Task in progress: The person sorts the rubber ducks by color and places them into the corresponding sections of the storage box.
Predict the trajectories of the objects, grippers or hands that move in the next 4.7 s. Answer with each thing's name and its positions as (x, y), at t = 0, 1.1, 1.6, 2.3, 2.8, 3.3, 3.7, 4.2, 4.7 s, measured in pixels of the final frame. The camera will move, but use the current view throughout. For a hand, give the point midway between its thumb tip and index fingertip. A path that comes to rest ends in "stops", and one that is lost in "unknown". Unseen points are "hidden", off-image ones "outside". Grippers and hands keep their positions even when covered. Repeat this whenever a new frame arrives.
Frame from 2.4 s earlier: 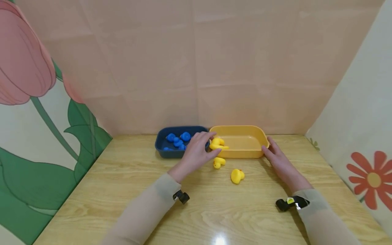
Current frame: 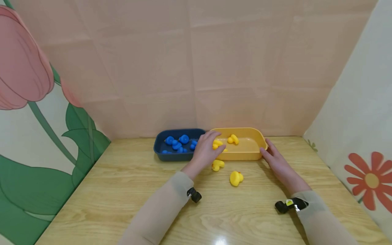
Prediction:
left hand: (231, 140) (231, 156) (229, 160) (227, 165) (227, 167) (225, 168) (225, 168) (226, 166) (230, 159)

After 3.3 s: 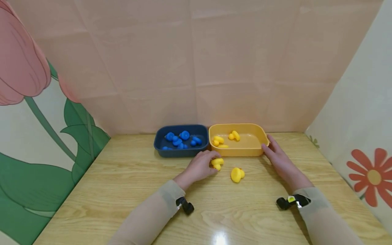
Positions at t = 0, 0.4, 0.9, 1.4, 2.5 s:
yellow rubber duck: (217, 163) (217, 163) (218, 162) (221, 155) (230, 136)
left hand: (226, 165) (226, 165) (228, 163) (231, 156) (239, 136)

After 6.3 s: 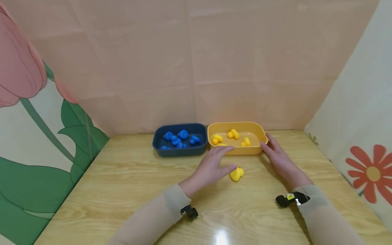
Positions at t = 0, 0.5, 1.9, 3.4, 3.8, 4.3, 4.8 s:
yellow rubber duck: (236, 174) (236, 174) (236, 172) (237, 168) (237, 159) (237, 142) (235, 134)
left hand: (243, 157) (247, 166) (248, 173) (247, 168) (248, 159) (247, 143) (245, 134)

